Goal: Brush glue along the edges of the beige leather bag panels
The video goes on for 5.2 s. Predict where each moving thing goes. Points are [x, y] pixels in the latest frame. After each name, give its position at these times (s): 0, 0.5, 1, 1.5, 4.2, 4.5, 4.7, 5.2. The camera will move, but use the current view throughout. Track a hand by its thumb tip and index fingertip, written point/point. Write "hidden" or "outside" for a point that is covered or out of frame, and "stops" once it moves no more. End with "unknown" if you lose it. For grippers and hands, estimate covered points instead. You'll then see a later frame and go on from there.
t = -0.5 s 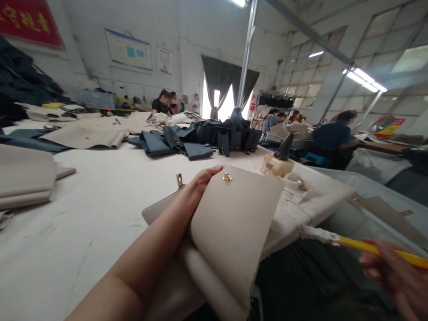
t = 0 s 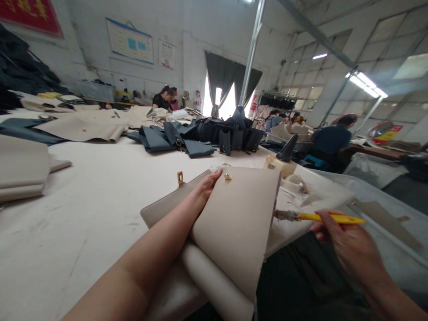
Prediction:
beige leather bag with gold clasp: [227, 234] [229, 234] [228, 238] [228, 238] [251, 193] [247, 218] [244, 216] [240, 218]
yellow-handled glue brush: hidden [301, 215] [308, 213] [303, 208] hidden [357, 266] [320, 249] [302, 228]
left hand: [222, 170]/[229, 169] [223, 172]/[228, 171] [224, 173]/[228, 171] [226, 174]/[228, 173] [236, 142]/[237, 143] [225, 180]/[228, 177] [220, 182]/[225, 178] [222, 185]/[227, 182]

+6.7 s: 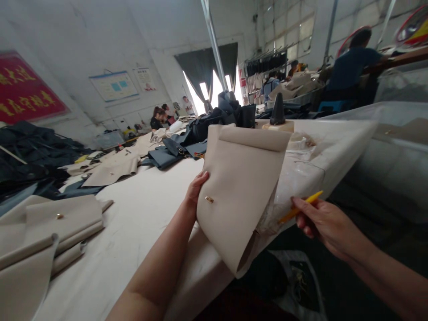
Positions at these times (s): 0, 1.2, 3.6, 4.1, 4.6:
beige leather bag with gold clasp: [239, 192] [240, 190] [241, 182] [241, 185] [237, 187]
yellow-handled glue brush: [296, 211] [292, 213] hidden [306, 249] [348, 248]
left hand: [211, 173]/[215, 169] [211, 174]/[215, 169] [199, 147]/[200, 147] [198, 157]/[200, 156] [192, 160]/[194, 158]

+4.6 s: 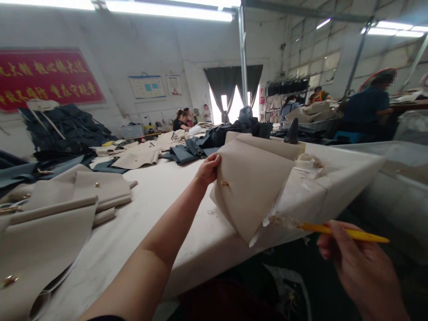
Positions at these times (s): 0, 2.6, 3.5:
yellow-handled glue brush: [329, 230] [331, 220] [314, 210]
left hand: [223, 156]/[223, 155] [225, 176]/[224, 174] [240, 146]/[240, 141]
right hand: [328, 220]/[324, 224] [334, 215]/[328, 220] [313, 203]/[308, 214]

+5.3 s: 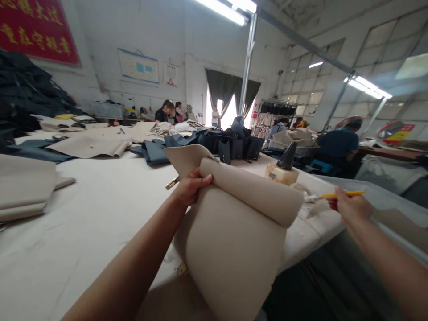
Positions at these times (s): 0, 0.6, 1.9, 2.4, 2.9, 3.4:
beige leather bag with gold clasp: [234, 230] [231, 230] [225, 245] [211, 257] stops
yellow-handled glue brush: [334, 196] [329, 258] [316, 279] [309, 312] [303, 286] [304, 294]
left hand: [213, 178]/[215, 173] [212, 179]/[215, 172] [202, 192]/[207, 182] [187, 206]/[192, 195] [185, 207]/[191, 196] [183, 208]/[189, 196]
right hand: [332, 185]/[335, 195] [319, 250]/[314, 256] [306, 272]/[305, 293] [300, 306]/[298, 319] [293, 275]/[297, 300] [298, 282]/[298, 295]

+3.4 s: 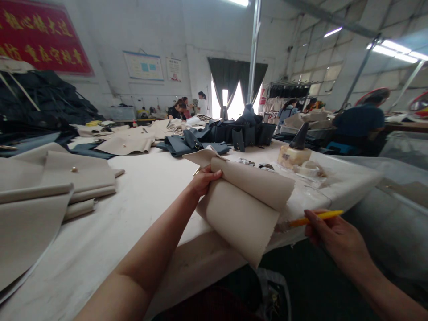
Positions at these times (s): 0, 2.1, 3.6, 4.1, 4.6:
beige leather bag with gold clasp: [243, 205] [265, 181] [255, 195] [255, 196] [253, 202]
yellow-handled glue brush: [311, 219] [409, 270] [352, 202] [314, 232] [316, 242]
left hand: [222, 173]/[222, 169] [232, 153]/[236, 149] [219, 175]/[223, 174] [219, 176]/[222, 176] [214, 185]/[218, 183]
right hand: [306, 210]/[307, 225] [427, 265]/[419, 269] [345, 191]/[351, 202] [310, 219]/[310, 236] [313, 234]/[313, 252]

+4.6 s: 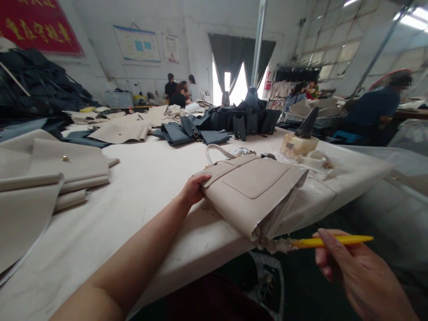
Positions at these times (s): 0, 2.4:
yellow-handled glue brush: [320, 242] [343, 225]
right hand: [318, 234]/[315, 250] [342, 213]/[340, 228]

